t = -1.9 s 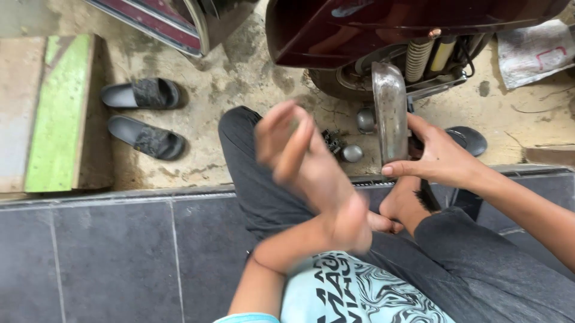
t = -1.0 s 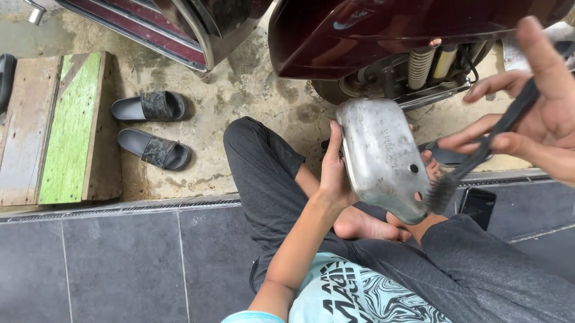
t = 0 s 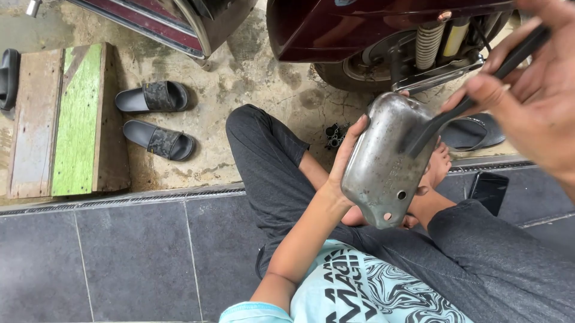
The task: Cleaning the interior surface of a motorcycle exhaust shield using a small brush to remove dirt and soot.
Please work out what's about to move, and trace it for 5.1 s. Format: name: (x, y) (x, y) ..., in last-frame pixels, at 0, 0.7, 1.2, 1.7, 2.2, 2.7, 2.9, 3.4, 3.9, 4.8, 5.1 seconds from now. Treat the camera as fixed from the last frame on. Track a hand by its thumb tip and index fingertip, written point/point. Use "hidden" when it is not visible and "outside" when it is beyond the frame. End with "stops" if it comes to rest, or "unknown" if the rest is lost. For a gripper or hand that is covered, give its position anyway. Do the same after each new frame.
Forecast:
silver metal exhaust shield: (390, 157) (389, 166) (379, 160) (375, 161) (374, 166) (375, 160) (364, 161) (381, 169) (386, 163) (382, 169) (379, 165)
small black cleaning brush: (481, 90) (450, 112) (485, 83) (439, 120) (439, 107) (465, 78) (403, 140) (416, 132) (453, 94) (471, 92) (462, 105)
left hand: (367, 119)/(409, 114) (370, 126)/(405, 130) (358, 122)/(409, 126) (355, 121)/(393, 108) (355, 124)/(391, 110) (358, 119)/(397, 114) (353, 118)/(386, 108) (369, 126)/(405, 141) (371, 123)/(417, 128) (367, 128)/(401, 114) (360, 127)/(393, 107)
right hand: (466, 91)/(504, 3) (432, 129)/(444, 65) (462, 91)/(493, 28) (426, 132)/(433, 76) (423, 116)/(431, 65) (436, 96)/(462, 44) (394, 146)/(400, 96) (395, 145)/(399, 96) (432, 103)/(447, 57) (447, 102)/(469, 70) (439, 117)/(457, 90)

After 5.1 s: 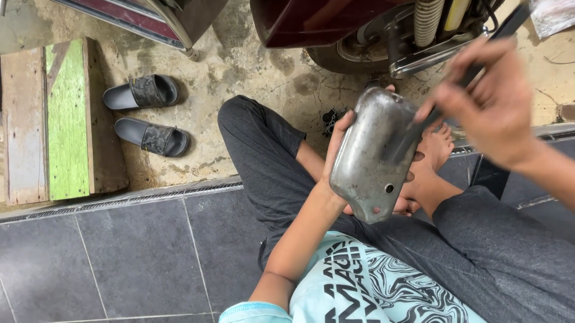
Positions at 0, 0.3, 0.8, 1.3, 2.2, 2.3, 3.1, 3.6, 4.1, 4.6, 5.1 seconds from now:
silver metal exhaust shield: (376, 153) (372, 157) (376, 157) (382, 159) (365, 157) (358, 156) (370, 145) (385, 122) (386, 132) (395, 144) (393, 146)
small black cleaning brush: (460, 85) (425, 132) (451, 94) (475, 91) (450, 128) (445, 137) (462, 129) (448, 144) (477, 117) (486, 144) (482, 151)
left hand: (353, 115)/(388, 91) (355, 114)/(389, 93) (356, 116)/(391, 96) (358, 116)/(399, 97) (335, 119)/(378, 100) (326, 117)/(380, 110) (328, 100)/(403, 104) (345, 80)/(423, 74) (348, 93)/(409, 76) (353, 97)/(410, 68) (356, 97)/(428, 93)
right hand: (436, 99)/(454, 70) (415, 136)/(425, 114) (433, 109)/(447, 91) (462, 91)/(480, 68) (460, 116)/(448, 113) (466, 118)/(450, 124) (469, 127)/(457, 119) (446, 148)/(466, 135) (451, 133)/(489, 130) (475, 155)/(515, 155) (474, 160)/(507, 173)

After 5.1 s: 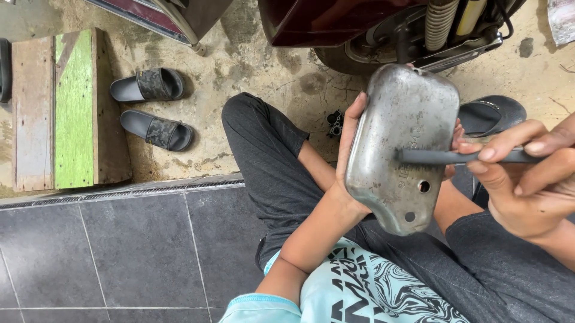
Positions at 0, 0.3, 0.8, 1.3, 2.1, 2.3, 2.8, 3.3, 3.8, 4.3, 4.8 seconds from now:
silver metal exhaust shield: (402, 147) (407, 152) (419, 153) (423, 154) (416, 150) (425, 152) (415, 148) (410, 145) (405, 144) (399, 140) (393, 140)
small black cleaning brush: (494, 156) (507, 121) (522, 120) (524, 145) (484, 175) (513, 127) (496, 146) (505, 137) (523, 135) (523, 144) (525, 139)
left hand: (366, 97)/(440, 95) (375, 98)/(446, 95) (381, 103)/(438, 98) (396, 103)/(465, 74) (384, 103)/(434, 93) (390, 100)/(447, 93) (380, 98)/(435, 76) (374, 95)/(428, 64) (371, 86)/(434, 62) (366, 83)/(428, 59) (359, 85)/(418, 57)
right hand: (485, 164)/(520, 179) (506, 126)/(532, 112) (521, 124)/(531, 110) (530, 154)/(533, 137) (470, 178)/(510, 195) (512, 139)/(524, 140) (484, 148)/(517, 165) (483, 145)/(520, 163) (519, 138)/(536, 148) (515, 145)/(539, 152) (514, 147)/(534, 161)

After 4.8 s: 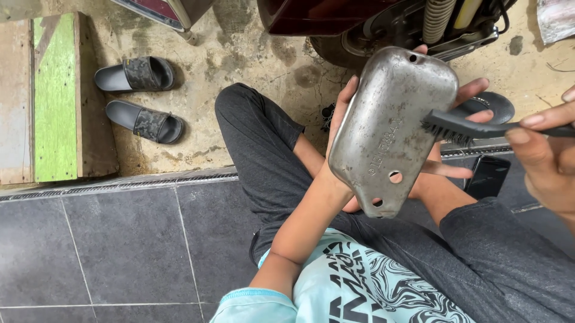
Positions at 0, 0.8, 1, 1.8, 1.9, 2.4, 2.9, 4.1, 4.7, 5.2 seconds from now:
silver metal exhaust shield: (393, 130) (384, 124) (375, 126) (371, 122) (373, 123) (373, 126) (396, 135) (394, 130) (404, 131) (409, 135)
small black cleaning brush: (521, 130) (518, 137) (483, 181) (471, 195) (470, 196) (470, 182) (469, 176) (483, 160) (514, 112) (498, 96)
left hand: (360, 73)/(421, 44) (351, 69)/(415, 41) (346, 74)/(406, 45) (342, 70)/(405, 42) (343, 71)/(406, 42) (355, 72)/(415, 45) (366, 78)/(425, 51) (366, 72)/(427, 51) (374, 89)/(415, 90) (384, 89)/(430, 89)
right hand: (509, 138)/(529, 153) (520, 149)/(526, 159) (487, 171)/(493, 184) (466, 203)/(478, 194) (460, 213)/(463, 207) (450, 193)/(470, 207) (450, 180)/(499, 166) (470, 174)/(479, 161) (506, 130)/(526, 101) (491, 105)/(518, 94)

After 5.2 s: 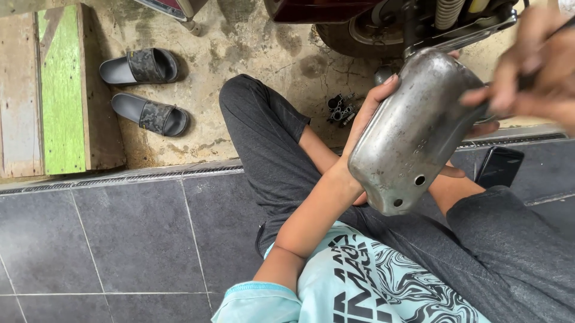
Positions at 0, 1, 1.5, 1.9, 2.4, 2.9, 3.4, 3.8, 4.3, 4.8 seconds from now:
silver metal exhaust shield: (416, 130) (413, 135) (405, 131) (405, 132) (402, 136) (399, 133) (403, 138) (377, 116) (409, 94) (417, 152)
small black cleaning brush: (512, 88) (504, 72) (495, 81) (495, 83) (453, 119) (470, 79) (467, 72) (471, 96) (486, 71) (493, 96)
left hand: (389, 83)/(438, 81) (400, 79)/(471, 87) (394, 81)/(447, 83) (394, 79)/(448, 82) (396, 85)/(447, 88) (385, 82)/(440, 85) (389, 82)/(445, 79) (340, 84)/(374, 78) (324, 105)/(350, 98) (376, 117)/(419, 137)
right hand: (504, 97)/(534, 85) (496, 80)/(537, 65) (470, 117)/(522, 116) (465, 116)/(516, 113) (443, 149)/(491, 143) (457, 104)/(507, 97) (456, 94)/(503, 86) (460, 101)/(451, 96) (443, 102)/(445, 77) (461, 81)/(437, 81)

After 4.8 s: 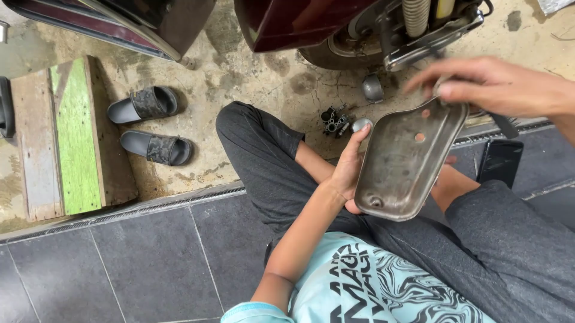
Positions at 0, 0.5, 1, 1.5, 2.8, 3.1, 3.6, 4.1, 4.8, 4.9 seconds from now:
silver metal exhaust shield: (410, 158) (391, 141) (395, 153) (406, 171) (404, 166) (398, 167) (403, 164) (395, 165) stops
small black cleaning brush: (476, 97) (429, 109) (431, 143) (430, 134) (444, 99) (421, 124) (429, 120) (405, 147) (414, 147) (413, 146)
left hand: (365, 128)/(412, 142) (348, 121)/(384, 121) (354, 128)/(392, 128) (367, 143)/(395, 130) (362, 143)/(400, 140) (357, 140)/(392, 140) (361, 141)/(397, 136) (362, 140)/(386, 132) (365, 145)/(380, 130) (374, 147)/(384, 130)
right hand: (442, 86)/(421, 87) (447, 86)/(435, 45) (444, 136)/(438, 84) (442, 119)/(446, 90) (446, 104)/(461, 89) (429, 127)/(457, 102) (433, 117)/(457, 99) (412, 136)/(434, 95) (418, 123)/(435, 77) (414, 132)/(424, 83)

